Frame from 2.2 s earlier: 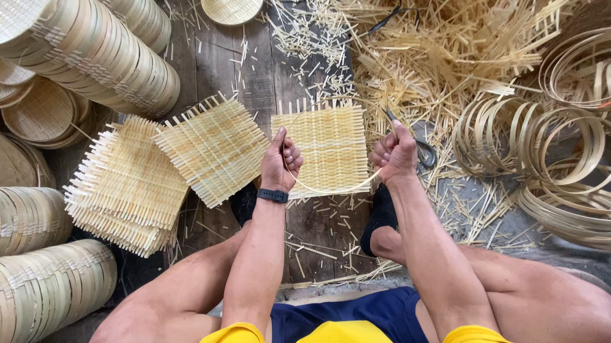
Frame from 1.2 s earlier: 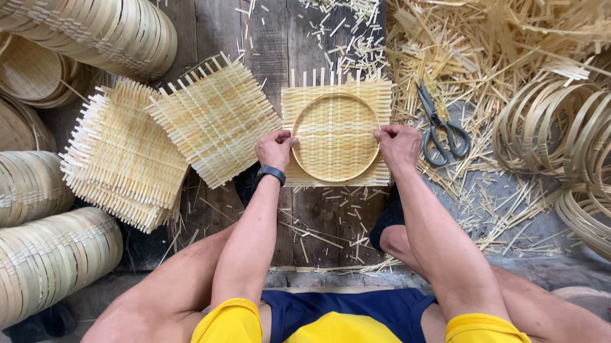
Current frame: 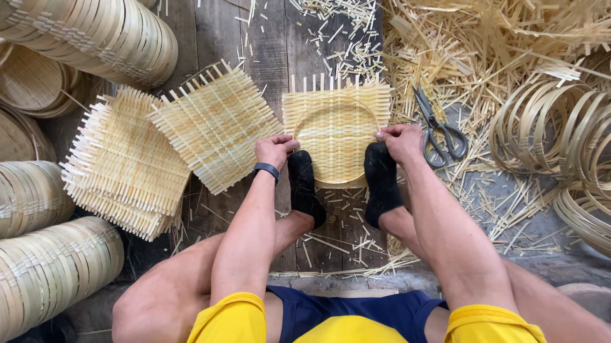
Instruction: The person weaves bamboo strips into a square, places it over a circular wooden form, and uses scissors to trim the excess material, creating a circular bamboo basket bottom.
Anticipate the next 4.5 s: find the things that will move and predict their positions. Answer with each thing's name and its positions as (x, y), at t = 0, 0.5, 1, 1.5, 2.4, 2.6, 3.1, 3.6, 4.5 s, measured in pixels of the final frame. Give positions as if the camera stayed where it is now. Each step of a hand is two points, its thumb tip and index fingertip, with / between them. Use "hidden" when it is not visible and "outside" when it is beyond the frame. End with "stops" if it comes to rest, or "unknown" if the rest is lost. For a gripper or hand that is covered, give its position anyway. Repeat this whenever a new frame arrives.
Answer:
bamboo rim hoop: (337, 141) (338, 135) (338, 134) (337, 136) (335, 141) (340, 134) (347, 151) (349, 146) (341, 136)
woven bamboo mat: (337, 133) (338, 117) (339, 121) (341, 124) (336, 139) (341, 133) (349, 151) (352, 141) (342, 134)
round wooden form: hidden hidden hidden hidden hidden hidden (347, 148) (351, 144) (342, 135)
metal scissors: (436, 129) (436, 129) (436, 129) (436, 129) (436, 129) (436, 129) (432, 139) (415, 151) (392, 160)
left hand: (295, 142)/(291, 138) (330, 96)/(327, 85) (330, 94)/(327, 94) (329, 97)/(330, 93) (339, 108)/(328, 97) (350, 115)/(339, 99) (345, 193)/(351, 179) (366, 158)/(348, 111) (365, 141)/(314, 120)
right hand: (379, 136)/(384, 132) (313, 168)/(315, 132) (313, 171)/(311, 140) (315, 171)/(312, 145) (359, 87)/(358, 105) (445, 78)/(446, 83) (436, 165)/(441, 164) (417, 175)/(430, 163) (399, 169)/(412, 170)

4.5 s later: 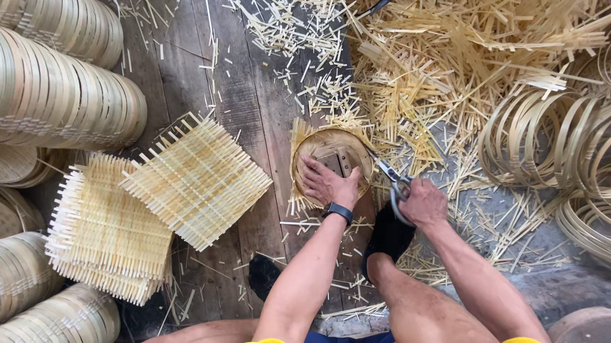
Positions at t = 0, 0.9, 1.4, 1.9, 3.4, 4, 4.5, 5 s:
bamboo rim hoop: (331, 168) (339, 172) (339, 174) (337, 177) (341, 181) stops
woven bamboo mat: (331, 168) (339, 171) (339, 173) (337, 176) (341, 180) stops
round wooden form: (332, 167) (339, 171) (341, 173) (339, 175) (341, 182) stops
metal scissors: (393, 179) (400, 159) (400, 156) (394, 157) stops
left hand: (358, 169)/(300, 156) (354, 190)/(318, 143) (342, 200)/(335, 142) (362, 191)/(335, 145) (345, 167)/(290, 129) (344, 202)/(333, 154) (361, 201)/(351, 156) (356, 191)/(314, 155)
right hand: (401, 190)/(416, 189) (411, 162)/(421, 159) (412, 158)/(424, 154) (407, 164)/(420, 155) (409, 153)/(412, 150) (412, 157)/(420, 159) (409, 161)/(420, 157) (406, 167)/(420, 156)

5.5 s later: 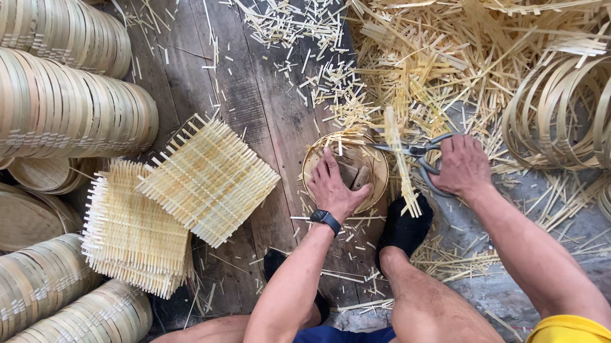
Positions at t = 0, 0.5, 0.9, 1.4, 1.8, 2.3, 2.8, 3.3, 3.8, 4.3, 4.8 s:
metal scissors: (417, 152) (410, 149) (406, 149) (410, 153) (399, 149) (411, 155) (499, 193) (471, 81) (457, 168) (462, 138) (451, 144)
left hand: (366, 188)/(324, 146) (362, 195)/(334, 146) (354, 203)/(345, 149) (363, 198)/(350, 149) (358, 207)/(360, 158) (349, 210)/(363, 166) (358, 208)/(362, 164) (358, 204)/(363, 164) (359, 203)/(365, 162) (327, 142)/(319, 137) (356, 139)/(350, 137)
right hand: (421, 167)/(449, 147) (420, 155)/(435, 147) (421, 152)/(435, 144) (422, 154)/(430, 141) (416, 164)/(428, 149) (410, 155)/(431, 155) (472, 200)/(483, 202) (480, 78)/(501, 90) (444, 176)/(473, 181) (454, 153)/(469, 158) (387, 163)/(390, 162)

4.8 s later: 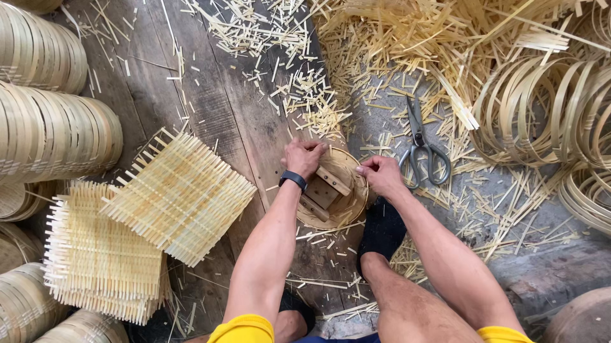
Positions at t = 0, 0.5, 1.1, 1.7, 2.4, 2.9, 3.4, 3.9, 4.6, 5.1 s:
bamboo rim hoop: (327, 189) (324, 188) (320, 185) (315, 175) (314, 170) (279, 174) (233, 103) (126, 17) (126, 17) hidden
woven bamboo mat: (327, 189) (324, 188) (320, 185) (315, 175) (312, 168) (279, 174) (233, 103) (126, 17) (126, 17) hidden
round wooden form: (327, 189) (323, 189) (318, 178) (314, 173) (324, 183) (341, 186) (366, 176) (308, 190) (291, 185) hidden
woven bamboo mat: (180, 197) (180, 197) (180, 197) (180, 197) (180, 197) (180, 197) (180, 197) (180, 197) (154, 180) (292, 176)
left hand: (326, 146)/(320, 144) (281, 179)/(280, 180) (279, 189)/(284, 186) (299, 200)/(303, 199) (301, 181)/(301, 161) (234, 176)/(249, 170) (218, 145)/(231, 141) (281, 185)/(281, 178) (180, 202)/(167, 190) (296, 226)/(287, 206)
right hand: (358, 168)/(361, 166) (359, 185)/(363, 182) (361, 185)/(357, 183) (349, 186)/(351, 188) (318, 203)/(350, 158) (359, 204)/(370, 159) (384, 193)/(400, 154) (343, 185)/(336, 175) (343, 176)/(340, 171) (343, 174)/(346, 167)

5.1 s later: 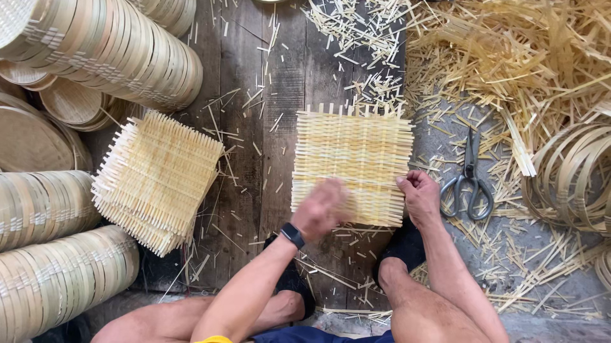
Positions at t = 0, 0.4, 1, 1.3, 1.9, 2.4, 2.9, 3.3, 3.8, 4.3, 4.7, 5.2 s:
woven bamboo mat: (351, 167) (358, 168) (361, 169) (358, 168) (363, 159) (372, 152) (372, 157) stops
bamboo rim hoop: hidden hidden hidden hidden hidden hidden outside outside (482, 329) (422, 319) (389, 204) (393, 241)
left hand: (349, 210)/(348, 188) (318, 175)/(312, 168) (338, 184)/(334, 141) (362, 184)/(360, 144) (356, 208)/(371, 164) (363, 208)/(376, 163) (362, 217)/(379, 165) (521, 245)/(547, 215) (399, 234)/(417, 222) (354, 189)/(358, 241) (295, 160)/(318, 173) (349, 173)/(340, 192)
right hand: (399, 180)/(403, 176) (402, 181)/(409, 177) (401, 180)/(409, 175) (400, 180)/(409, 177) (404, 176)/(415, 171) outside outside outside (460, 275)/(476, 254) (374, 246)/(387, 254) (546, 194)/(489, 186) (475, 200)/(468, 228)

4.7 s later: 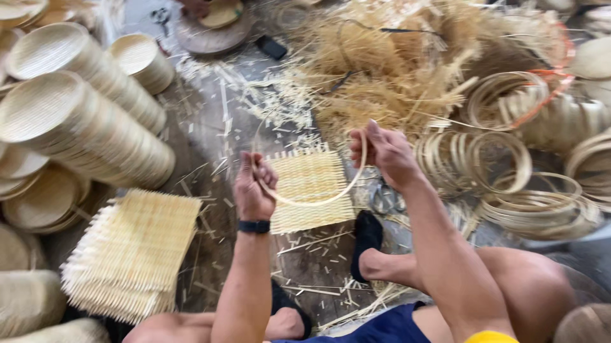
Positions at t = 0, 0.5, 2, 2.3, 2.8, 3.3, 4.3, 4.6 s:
woven bamboo mat: (307, 190) (307, 190) (307, 190) (307, 190) (307, 190) (307, 190) (293, 169) (287, 174)
bamboo rim hoop: (309, 164) (323, 199) (292, 188) (289, 186) (291, 186) (290, 186) (294, 180) (288, 178)
left hand: (244, 154)/(261, 161) (281, 163)/(279, 180) (259, 198)/(253, 190) (256, 194)/(251, 189) (258, 195)/(252, 191) (258, 195)/(254, 193) (284, 153)/(281, 153) (281, 150)/(279, 154)
right hand: (371, 125)/(353, 138) (353, 152)/(357, 171) (322, 178)/(325, 172) (320, 176)/(324, 173) (320, 176)/(325, 172) (320, 176)/(324, 173) (279, 218)/(273, 189) (285, 154)/(283, 148)

